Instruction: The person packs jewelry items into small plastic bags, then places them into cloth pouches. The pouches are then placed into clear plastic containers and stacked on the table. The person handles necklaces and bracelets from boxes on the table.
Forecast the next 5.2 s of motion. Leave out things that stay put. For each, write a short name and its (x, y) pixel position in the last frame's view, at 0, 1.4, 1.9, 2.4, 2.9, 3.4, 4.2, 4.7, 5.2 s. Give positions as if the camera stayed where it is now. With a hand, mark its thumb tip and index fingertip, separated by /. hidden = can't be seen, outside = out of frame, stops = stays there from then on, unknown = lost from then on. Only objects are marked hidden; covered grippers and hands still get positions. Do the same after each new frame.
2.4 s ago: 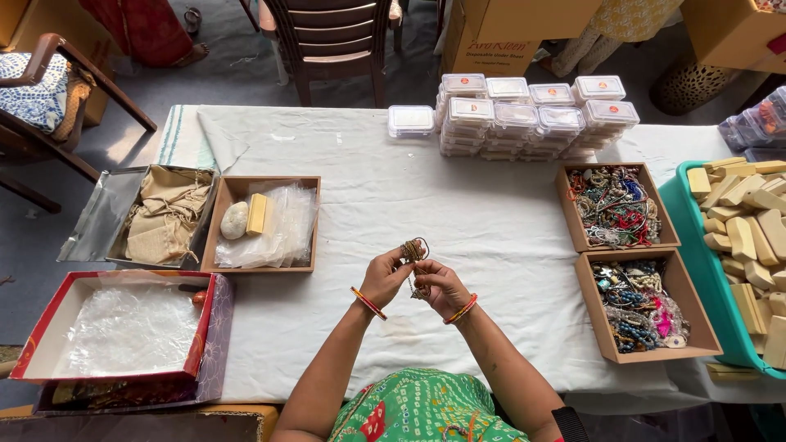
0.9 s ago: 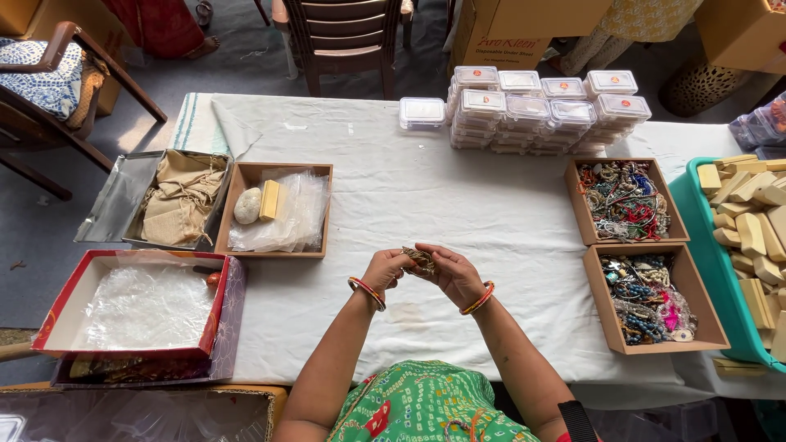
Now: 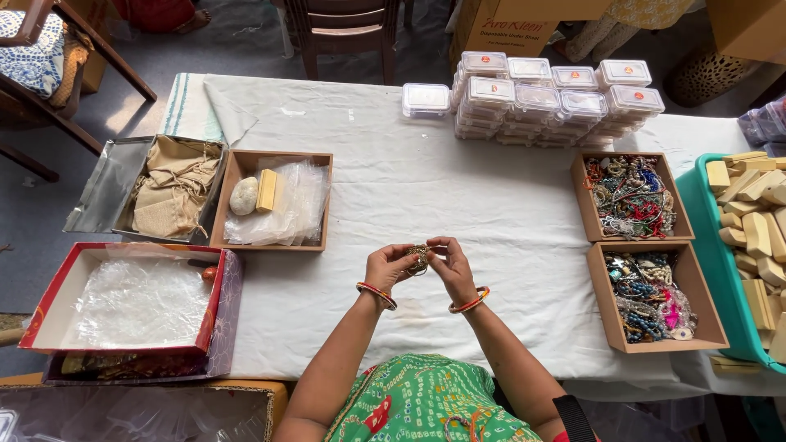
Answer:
brown beaded necklace: (420, 257) (415, 252) (413, 255) (435, 263) (456, 260) (463, 268) (473, 284) (476, 285) (483, 288)
small clear plastic bag: hidden hidden hidden hidden hidden hidden (154, 285) (187, 223) (410, 306)
left hand: (414, 255)/(414, 248) (404, 245)/(411, 236) (419, 256)/(413, 235) (279, 228)/(257, 210) (169, 303)/(152, 297) (167, 300)/(140, 288) (149, 299)/(139, 288) (156, 238)/(155, 241) (415, 269)/(430, 268)
right hand: (433, 249)/(430, 242) (423, 262)/(418, 252) (431, 241)/(410, 238) (438, 251)/(429, 249) (460, 248)/(451, 247) (468, 256)/(459, 255) (479, 270)/(470, 267) (483, 271)/(474, 268) (488, 273)/(485, 252)

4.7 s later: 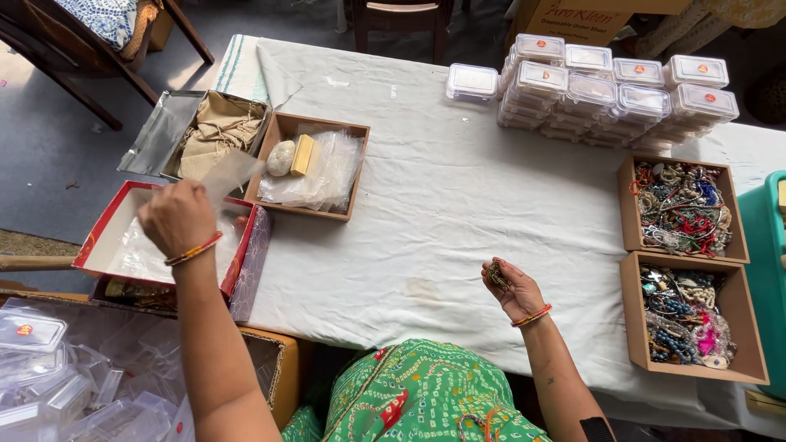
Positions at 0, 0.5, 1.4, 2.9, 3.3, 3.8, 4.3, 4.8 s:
brown beaded necklace: (495, 275) (501, 278) (486, 283) (454, 269) (453, 261) stops
small clear plastic bag: (226, 176) (425, 285) (434, 231) (437, 237) (429, 230) (424, 222) (418, 221) (428, 228)
left hand: (197, 186)/(196, 188) (435, 250)/(450, 251) (452, 277)/(446, 251) (437, 266)/(447, 257) (442, 266)/(452, 246) (430, 259)/(433, 258) (423, 256)/(430, 250) (444, 263)/(455, 241)
right hand: (504, 263)/(495, 258) (509, 263)/(509, 243) (492, 272)/(485, 271) (462, 255)/(464, 255) (454, 261)/(462, 255) (448, 258)/(455, 251) (458, 263)/(458, 255) (453, 248)/(453, 248)

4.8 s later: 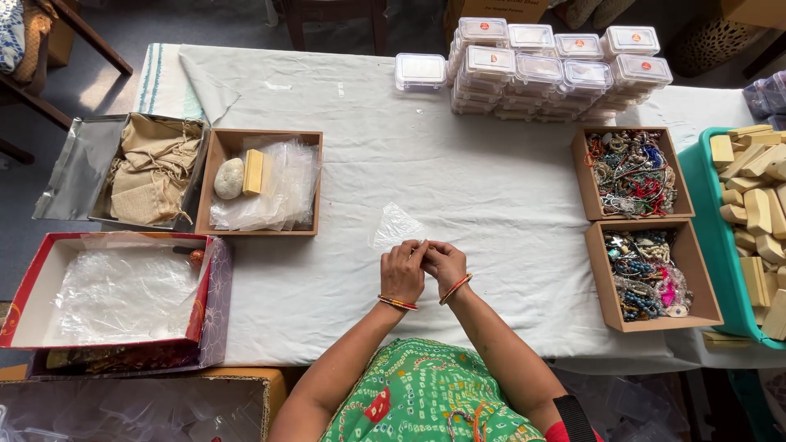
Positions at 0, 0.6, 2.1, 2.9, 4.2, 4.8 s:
brown beaded necklace: (424, 260) (428, 264) (407, 266) (422, 262) (439, 267) (450, 252)
small clear plastic bag: (398, 230) (421, 252) (430, 255) (454, 255) (439, 247) (446, 242)
left hand: (419, 264)/(427, 241) (418, 245)/(416, 226) (406, 236)/(420, 246) (404, 256)/(416, 249) (431, 249)/(435, 240) (422, 244)/(432, 244)
right hand: (425, 246)/(425, 246) (429, 253)/(427, 232) (459, 250)/(463, 251) (489, 251)/(485, 240) (448, 248)/(444, 242) (454, 252)/(454, 245)

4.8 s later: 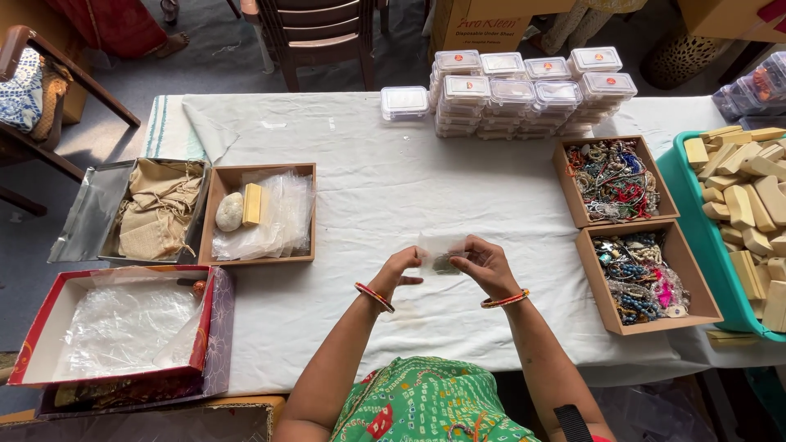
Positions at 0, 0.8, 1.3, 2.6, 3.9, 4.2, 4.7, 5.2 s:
brown beaded necklace: (447, 263) (460, 284) (490, 275) (447, 268) (436, 270) hidden hidden hidden
small clear plastic bag: (442, 254) (455, 280) (488, 268) (446, 266) (436, 269) (434, 272) (435, 291) (434, 293)
left hand: (420, 257)/(430, 257) (439, 272)/(449, 267) (483, 275)/(465, 272) (242, 241)/(212, 226) (416, 271)/(423, 255) (418, 276)/(423, 255) (407, 278)/(410, 277) (414, 288)/(423, 279)
right hand: (451, 262)/(450, 256) (465, 263)/(464, 262) (496, 276)/(498, 265) (457, 255)/(455, 257) (439, 263)/(441, 259) (432, 273)/(436, 269) (440, 282)/(433, 275) (433, 279)/(440, 264)

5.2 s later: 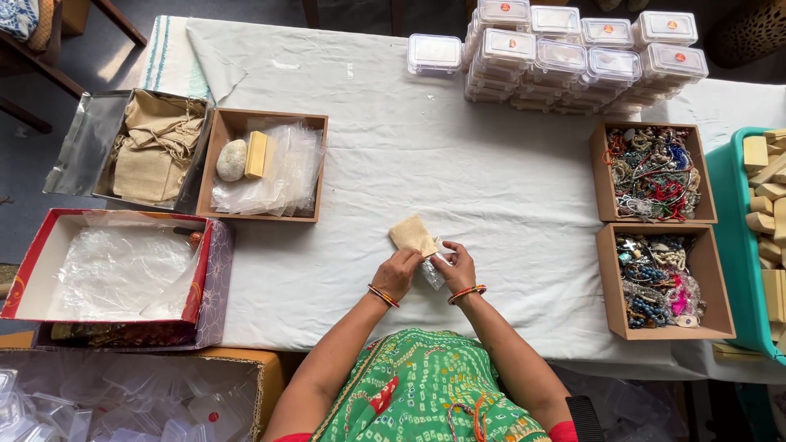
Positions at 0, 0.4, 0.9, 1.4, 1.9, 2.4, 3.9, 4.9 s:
small clear plastic bag: (432, 273) (432, 268) (434, 258) (434, 265) (437, 263) (437, 260) (435, 251) hidden
beige cloth drawstring pouch: (414, 237) (422, 233) (420, 234) (420, 230) (429, 230) (440, 224) (439, 214) (438, 241)
left hand: (412, 266)/(422, 259) (404, 241)/(389, 237) (429, 246)/(430, 246) (429, 249)/(427, 242) (429, 235)/(429, 222) (428, 242)/(432, 233) (417, 227)/(419, 230) (439, 248)/(438, 244)
right hand: (433, 258)/(442, 244) (440, 254)/(442, 246) (438, 252)/(450, 248) (439, 257)/(451, 253) (443, 256)/(451, 249) (449, 255)/(457, 254) (450, 245)/(455, 245) (447, 256)/(452, 254)

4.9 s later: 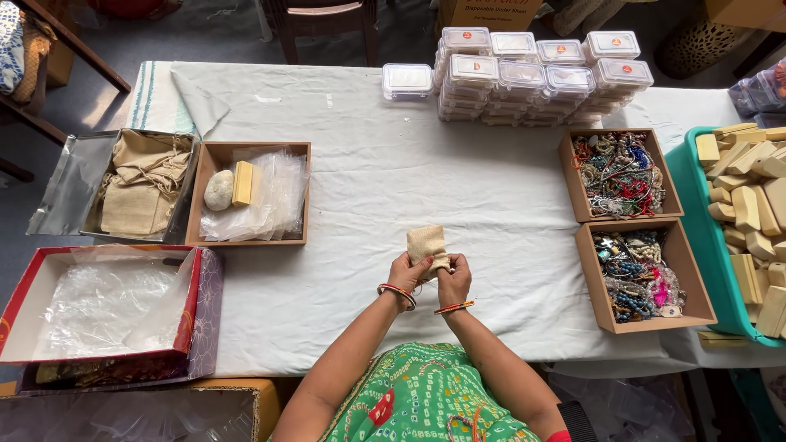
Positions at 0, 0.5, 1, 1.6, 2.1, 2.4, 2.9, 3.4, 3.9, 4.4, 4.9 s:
beige cloth drawstring pouch: (427, 248) (435, 257) (445, 260) (450, 259) stops
left hand: (430, 254)/(428, 252) (428, 273)/(418, 244) (435, 276)/(434, 267) (436, 280)/(437, 274) (438, 280)/(435, 276) (448, 272)/(445, 268) (458, 294)/(457, 268) (453, 274)/(455, 271) (455, 275)/(452, 272) (454, 268)/(451, 266) (452, 281)/(451, 275)
right hand: (438, 262)/(442, 260) (444, 275)/(439, 257) (444, 286)/(442, 264) (447, 280)/(450, 261) (457, 283)/(455, 256) (463, 287)/(454, 268) (475, 279)/(474, 277) (466, 289)/(459, 265) (466, 285)/(462, 271) (480, 276)/(479, 266) (466, 281)/(466, 271)

